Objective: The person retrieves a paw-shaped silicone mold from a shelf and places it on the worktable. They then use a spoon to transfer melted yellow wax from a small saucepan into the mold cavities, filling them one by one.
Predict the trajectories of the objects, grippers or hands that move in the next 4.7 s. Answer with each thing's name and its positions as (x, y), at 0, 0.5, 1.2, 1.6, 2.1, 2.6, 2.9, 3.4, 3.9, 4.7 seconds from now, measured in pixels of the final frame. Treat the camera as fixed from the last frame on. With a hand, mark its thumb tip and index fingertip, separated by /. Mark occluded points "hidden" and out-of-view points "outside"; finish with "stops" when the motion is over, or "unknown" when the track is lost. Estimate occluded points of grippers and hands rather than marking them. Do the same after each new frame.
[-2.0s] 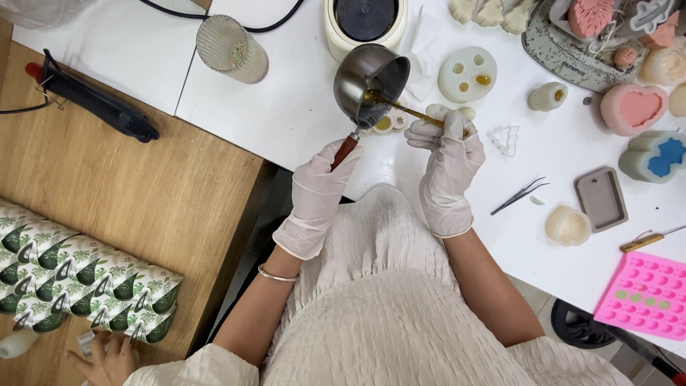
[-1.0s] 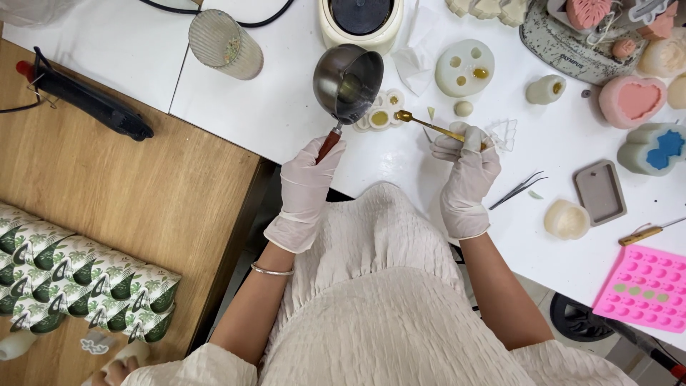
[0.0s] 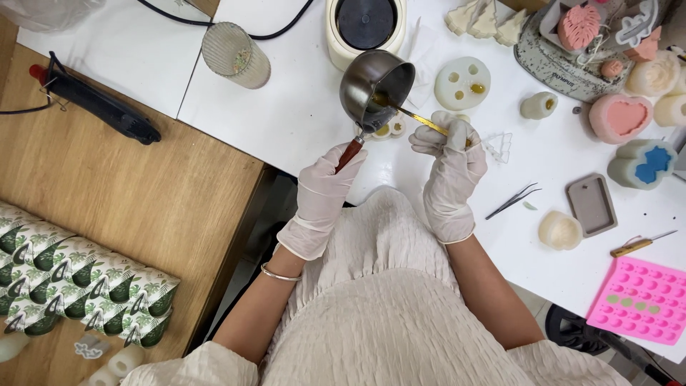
small steel saucepan with wooden handle: (375, 90) (376, 95) (351, 91) (356, 89) (374, 92) (370, 95) (350, 90) (353, 88) (362, 87) (343, 88)
long gold spoon: (423, 121) (417, 129) (433, 139) (422, 139) (420, 122) (424, 126) (438, 135) (433, 131) (411, 111) (416, 116)
left hand: (362, 159)/(354, 147) (364, 160)/(355, 149) (345, 152)/(340, 145) (348, 153)/(344, 144) (361, 159)/(353, 147) (359, 157)/(351, 147) (345, 151)/(337, 143) (347, 151)/(339, 143) (352, 154)/(344, 142) (341, 148)/(333, 140)
right hand: (460, 127)/(440, 122) (462, 126)/(436, 128) (466, 140)/(449, 140) (441, 156)/(437, 152) (455, 128)/(435, 121) (468, 126)/(444, 128) (475, 135)/(456, 136) (471, 135)/(454, 132) (448, 112)/(428, 109) (457, 111)/(437, 114)

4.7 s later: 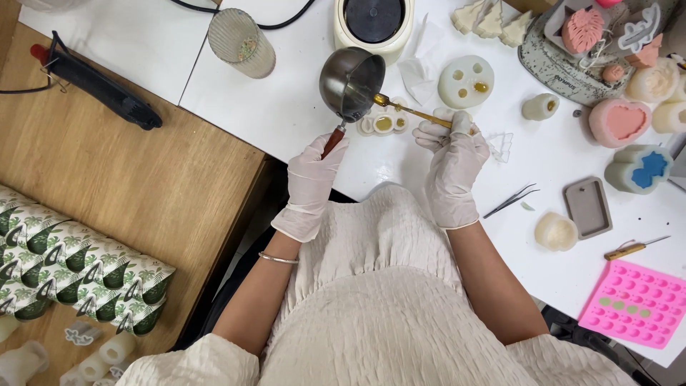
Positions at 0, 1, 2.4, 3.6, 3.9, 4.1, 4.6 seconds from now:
small steel saucepan with wooden handle: (352, 85) (359, 86) (343, 82) (369, 79) (368, 84) (362, 84) (338, 82)
long gold spoon: (423, 116) (417, 111) (425, 118) (418, 106) (410, 114) (407, 116) (424, 116)
right hand: (465, 112)/(444, 115) (456, 113)/(435, 111) (453, 115)/(438, 116) (457, 111)/(435, 107) (448, 112)/(423, 113) (450, 112)/(425, 116) (451, 114)/(436, 115)

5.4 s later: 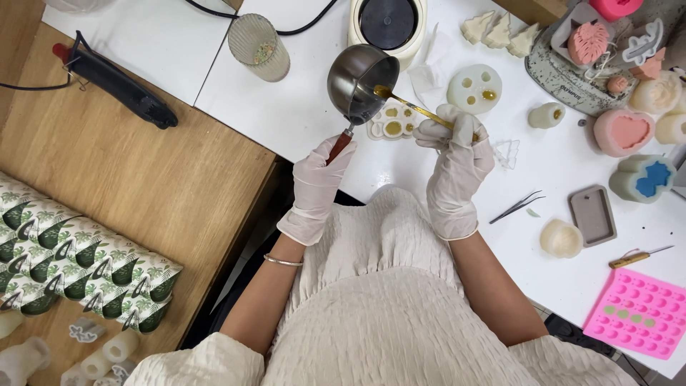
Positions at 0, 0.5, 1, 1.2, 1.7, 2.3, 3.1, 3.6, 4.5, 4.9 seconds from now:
small steel saucepan with wooden handle: (362, 85) (373, 77) (376, 82) (374, 90) (351, 91) (338, 89) (371, 80) (363, 89) (341, 89) (346, 85)
long gold spoon: (426, 114) (420, 111) (420, 113) (411, 123) (419, 125) (400, 124) (420, 107) (405, 123) (398, 128) (412, 119)
left hand: (353, 150)/(345, 139) (361, 149)/(351, 135) (362, 151)/(353, 137) (360, 155)/(352, 142) (346, 151)/(338, 141) (336, 149)/(328, 141) (358, 151)/(348, 137) (353, 153)/(344, 140) (338, 148)/(328, 139) (342, 148)/(333, 138)
right hand: (467, 121)/(446, 115) (463, 123)/(443, 113) (458, 121)/(437, 115) (449, 124)/(426, 123) (460, 125)/(438, 127) (424, 141)/(415, 152) (458, 116)/(437, 108) (439, 118)/(412, 120) (414, 149)/(406, 156) (449, 127)/(430, 121)

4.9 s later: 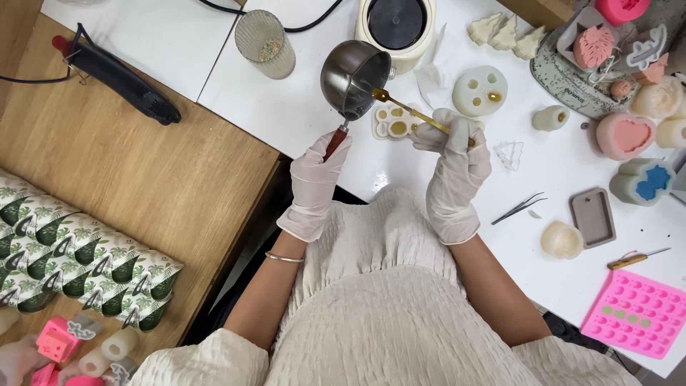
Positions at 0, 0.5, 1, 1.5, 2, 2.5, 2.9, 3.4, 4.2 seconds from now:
small steel saucepan with wooden handle: (355, 80) (371, 73) (367, 89) (348, 87) (348, 87) (371, 86) (397, 87) (414, 93) (382, 100)
long gold spoon: (421, 116) (424, 103) (406, 124) (431, 121) (414, 126) (446, 120) (490, 141) (547, 201) (542, 195)
left hand: (349, 144)/(340, 133) (359, 144)/(349, 131) (357, 150)/(348, 138) (343, 146)/(336, 138) (343, 145)/(336, 139) (360, 147)/(353, 138) (380, 145)/(373, 140) (393, 147)/(384, 145) (366, 163)/(357, 155)
right hand: (459, 125)/(440, 118) (460, 110)/(438, 103) (439, 119)/(415, 121) (454, 121)/(439, 120) (425, 152)/(419, 152) (466, 135)/(449, 125) (469, 162)/(460, 150) (524, 221)/(524, 213) (442, 83)/(443, 61)

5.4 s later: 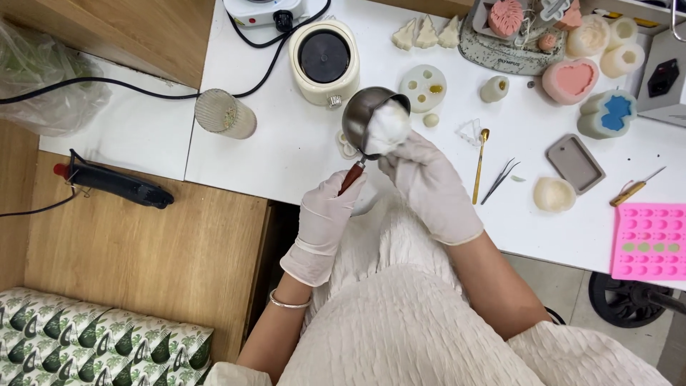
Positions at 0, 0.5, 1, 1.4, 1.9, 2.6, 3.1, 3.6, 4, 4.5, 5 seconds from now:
small steel saucepan with wooden handle: (372, 123) (376, 132) (380, 138) (388, 165) (394, 157) (345, 80) (334, 51) (336, 22) stops
white tissue: (388, 127) (481, 174) (414, 128) hidden hidden (479, 143) (470, 172) (485, 142) stops
small pale green wax ball: (431, 120) (431, 120) (431, 120) (431, 120) (431, 120) (431, 120) (431, 120) (447, 118) (498, 29) hidden hidden
left hand: (360, 185)/(355, 175) (356, 189)/(355, 195) (367, 194)/(367, 202) (371, 210)/(368, 203) (374, 207)/(366, 199) (334, 146)/(328, 152) (326, 92)/(333, 114) (322, 117)/(293, 104) (313, 168)/(296, 156) (328, 188)/(322, 182) (357, 192)/(335, 175)
right hand: (394, 152)/(381, 128) (505, 183)/(504, 166) (410, 147)/(413, 139) (379, 173)/(379, 166) (382, 173)/(375, 163) (465, 170)/(460, 161) (462, 183)/(472, 175) (439, 126)/(445, 118) (481, 40)/(491, 31) (541, 20)/(546, 10) (537, 40)/(545, 26)

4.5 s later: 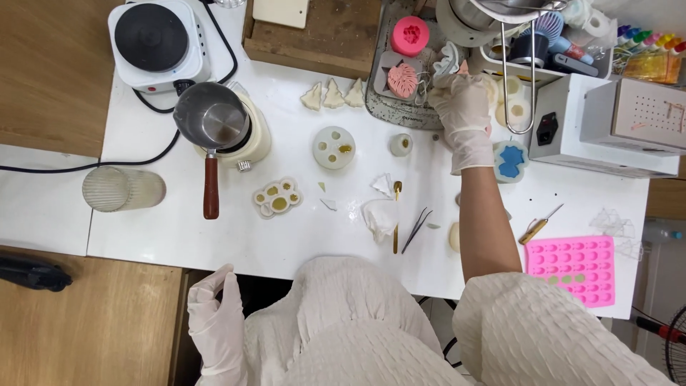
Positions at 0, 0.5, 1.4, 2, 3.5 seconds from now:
paw-shaped silicone mold: (277, 197) (277, 197) (271, 215) (270, 213) (285, 208)
left hand: (232, 279)/(229, 271) (266, 278)/(242, 262) (275, 235)/(263, 193) (273, 233)/(265, 190) (275, 220)/(274, 185)
right hand: (435, 97)/(439, 87) (438, 111)/(443, 99) (399, 283)/(404, 277) (395, 289)/(400, 279) (400, 289)/(405, 276)

